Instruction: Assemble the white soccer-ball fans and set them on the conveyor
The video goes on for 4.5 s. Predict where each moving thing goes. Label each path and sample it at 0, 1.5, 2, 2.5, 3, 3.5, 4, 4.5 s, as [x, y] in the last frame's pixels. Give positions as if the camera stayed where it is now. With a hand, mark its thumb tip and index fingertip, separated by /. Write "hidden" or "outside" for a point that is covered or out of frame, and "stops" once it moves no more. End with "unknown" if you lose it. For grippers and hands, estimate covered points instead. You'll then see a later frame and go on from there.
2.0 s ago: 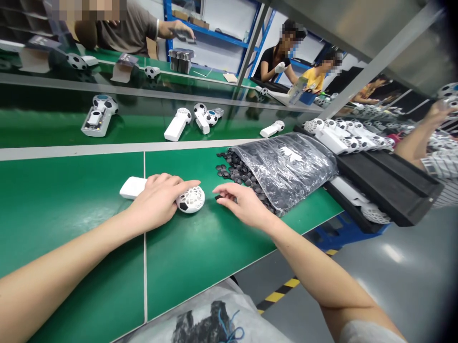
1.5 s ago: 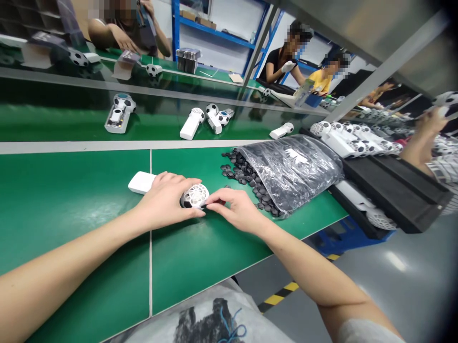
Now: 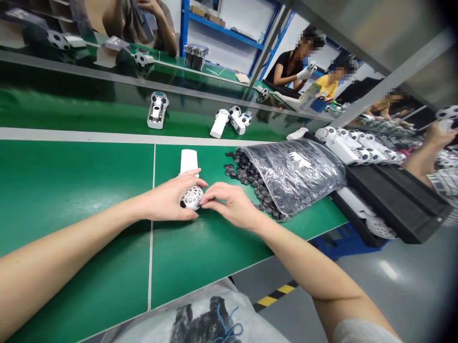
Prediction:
white soccer-ball fan: [190, 182] [185, 187] [183, 188] [183, 187] [180, 187] [179, 184] [137, 108] [165, 120]
left hand: [197, 213]/[207, 190] [163, 208]/[183, 189] [166, 212]/[180, 186] [174, 205]/[181, 187] [172, 206]/[179, 186] [171, 206]/[179, 192] [142, 127]/[131, 109] outside
right hand: [204, 205]/[202, 209] [212, 202]/[208, 203] [179, 204]/[178, 206] [176, 204]/[180, 205] [174, 204]/[181, 203] [175, 203]/[182, 199] unknown

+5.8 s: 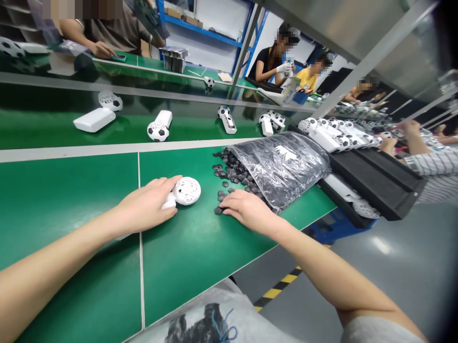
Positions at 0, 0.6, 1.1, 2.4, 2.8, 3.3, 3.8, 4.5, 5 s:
white soccer-ball fan: [177, 194] [181, 206] [181, 206] [170, 199] [171, 198] [170, 188] [179, 187] stops
small black pentagon piece: [218, 211] [200, 211] [191, 213] [177, 210] [177, 209] hidden hidden hidden hidden
left hand: [174, 207]/[181, 178] [193, 222]/[194, 185] [198, 217]/[196, 191] [196, 221]/[193, 188] [198, 214]/[193, 190] [187, 216]/[194, 188] [188, 217]/[197, 191] [183, 217]/[200, 191] [190, 213]/[199, 191]
right hand: [223, 211]/[219, 209] [201, 213]/[200, 216] [191, 216]/[198, 189] [200, 210]/[197, 213] [197, 210]/[200, 201] [226, 183]/[225, 183] [219, 198]/[217, 197] [203, 210]/[199, 213] [189, 211]/[196, 209]

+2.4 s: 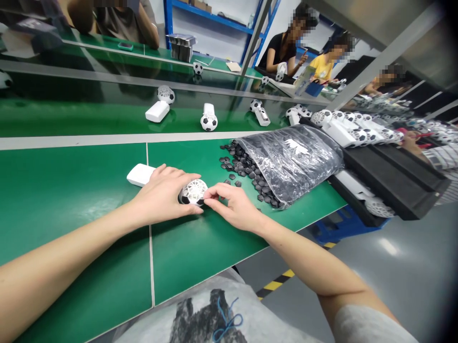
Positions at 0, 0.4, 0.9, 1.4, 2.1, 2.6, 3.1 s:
white soccer-ball fan: [179, 188] [179, 187] [178, 177] [188, 177] stops
left hand: [203, 210]/[200, 179] [205, 204]/[200, 180] [195, 205]/[201, 179] [195, 207]/[204, 182] [191, 206]/[207, 182] [198, 203]/[206, 182] [198, 205]/[196, 181]
right hand: [207, 200]/[204, 202] [204, 201]/[208, 192] [234, 175]/[232, 175] [225, 190]/[223, 188] [210, 201]/[206, 203] [197, 201]/[204, 200] [232, 176]/[229, 175]

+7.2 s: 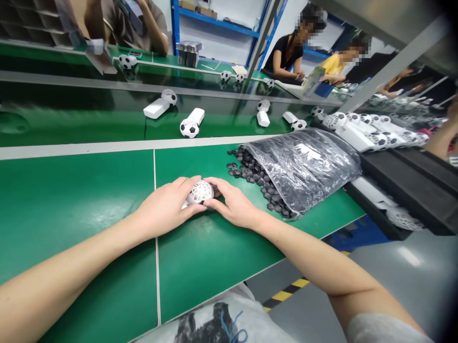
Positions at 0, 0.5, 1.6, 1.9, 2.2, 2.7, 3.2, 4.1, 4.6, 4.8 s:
white soccer-ball fan: [195, 194] [196, 195] [197, 194] [178, 195] [178, 190] [179, 189] [178, 188] [183, 187] [190, 183] [193, 185]
small black pentagon piece: hidden hidden hidden hidden [229, 190] [207, 203] [193, 209] [189, 210] [183, 208] [180, 208]
left hand: [205, 205]/[201, 179] [204, 204]/[200, 180] [204, 204]/[201, 180] [181, 200]/[197, 180] [174, 194]/[201, 182] [196, 216]/[200, 181] [203, 218]/[201, 183] [203, 219]/[204, 187] [193, 213]/[205, 190] [191, 217]/[207, 194]
right hand: [204, 201]/[201, 182] [204, 204]/[201, 183] [206, 199]/[202, 182] [238, 174]/[237, 176] [229, 192]/[228, 191] [212, 202]/[209, 205] [199, 208]/[192, 212] [241, 195]/[237, 193] [243, 196]/[243, 195] [229, 203]/[229, 202]

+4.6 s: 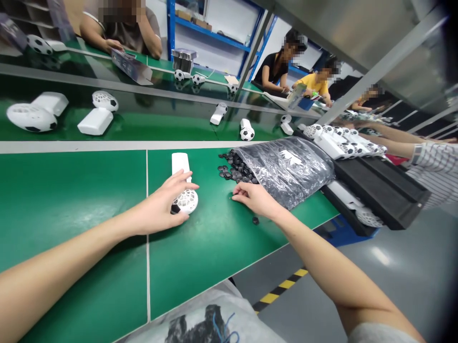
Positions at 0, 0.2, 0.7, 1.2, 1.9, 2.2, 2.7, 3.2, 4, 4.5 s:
white soccer-ball fan: [183, 184] [185, 186] [184, 185] [187, 184] [186, 188] [186, 189] [186, 187] [184, 186] [84, 116] [84, 116]
white soccer-ball fan: [39, 112] [39, 112] [39, 112] [39, 112] [39, 112] [39, 112] [39, 112] [39, 112] [150, 115] [164, 161]
left hand: [185, 213]/[198, 190] [183, 216]/[200, 194] [193, 218]/[199, 194] [189, 212]/[197, 192] [172, 209]/[188, 186] [169, 209]/[189, 187] [186, 211]/[188, 189] [181, 205]/[186, 189] [157, 131]/[150, 108] [169, 183]/[171, 162]
right hand: [233, 197]/[233, 196] [220, 203]/[220, 202] [192, 208]/[192, 212] [200, 190]/[204, 191] [202, 195]/[199, 198] [193, 202]/[184, 202] [189, 201]/[185, 204] [186, 199]/[193, 195] [232, 186]/[228, 182] [225, 191]/[222, 187]

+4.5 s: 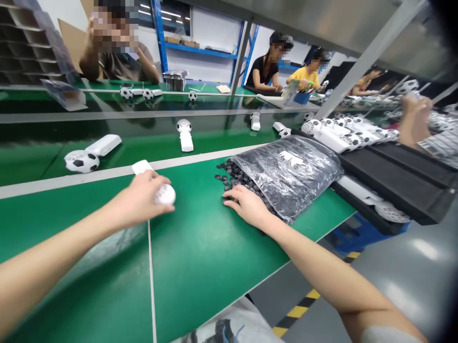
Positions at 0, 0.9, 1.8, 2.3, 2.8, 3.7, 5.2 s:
white soccer-ball fan: [156, 186] [176, 225] [173, 231] [169, 231] [172, 228] [165, 215] [168, 215]
left hand: [168, 204]/[168, 181] [195, 231]/[195, 196] [193, 233]/[193, 197] [198, 231]/[196, 199] [196, 229]/[195, 201] [171, 218]/[195, 199] [189, 238]/[196, 210]
right hand: [225, 202]/[223, 198] [200, 226]/[192, 227] [208, 228]/[201, 229] [195, 229]/[197, 229] [196, 224]/[205, 214] [206, 220]/[195, 227] [223, 194]/[218, 195]

